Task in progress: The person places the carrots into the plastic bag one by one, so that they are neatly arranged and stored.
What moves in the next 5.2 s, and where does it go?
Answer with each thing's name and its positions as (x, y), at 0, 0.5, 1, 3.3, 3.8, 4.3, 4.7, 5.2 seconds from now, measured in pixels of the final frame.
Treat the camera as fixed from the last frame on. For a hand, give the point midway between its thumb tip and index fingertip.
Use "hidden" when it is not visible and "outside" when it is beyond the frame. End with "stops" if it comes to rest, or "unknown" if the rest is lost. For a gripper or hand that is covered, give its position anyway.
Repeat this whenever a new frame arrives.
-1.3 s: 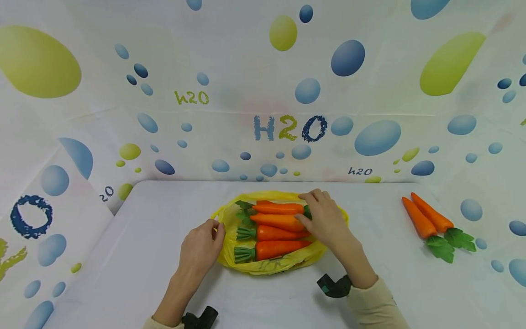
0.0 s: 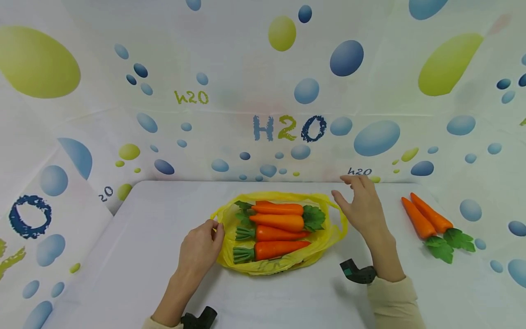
orange carrot with green leaves: (420, 220) (420, 220) hidden (418, 217) (413, 215) (411, 208) (409, 203) (405, 195)
right hand: (331, 187) (361, 183) (390, 188) (294, 199) (410, 220) (406, 209) (403, 205) (400, 198)

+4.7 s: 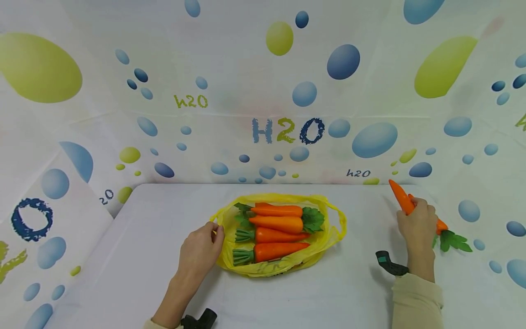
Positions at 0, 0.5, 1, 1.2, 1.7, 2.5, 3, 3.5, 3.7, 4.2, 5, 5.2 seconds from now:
orange carrot with green leaves: (407, 204) (403, 196) (394, 189) (390, 187) (381, 182) (362, 177) (343, 179) (327, 183) (317, 187) (300, 198) (275, 224) (274, 229)
right hand: (402, 206) (398, 199) (390, 193) (386, 190) (378, 186) (361, 182) (344, 185) (328, 190) (319, 192) (301, 202) (279, 228) (277, 231)

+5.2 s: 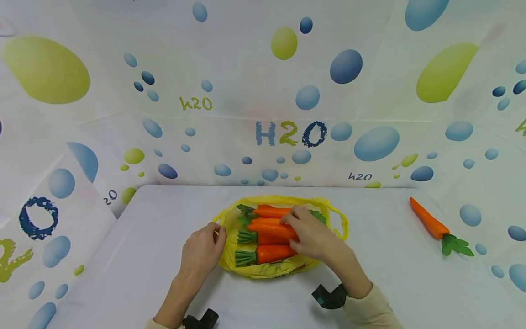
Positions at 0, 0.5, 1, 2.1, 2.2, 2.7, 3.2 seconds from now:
orange carrot with green leaves: (276, 230) (278, 237) (280, 241) (284, 241) stops
right hand: (279, 233) (279, 240) (281, 241) (301, 219) (305, 217) (329, 206) (360, 198)

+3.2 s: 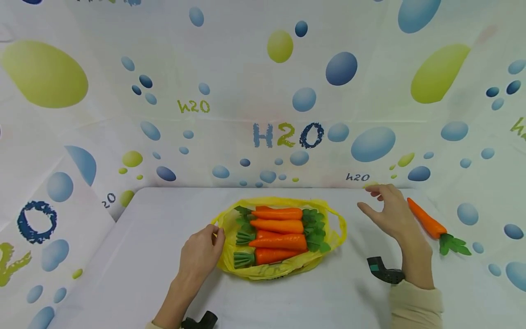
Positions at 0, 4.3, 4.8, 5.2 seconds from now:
orange carrot with green leaves: (430, 222) hidden (377, 201) (356, 199)

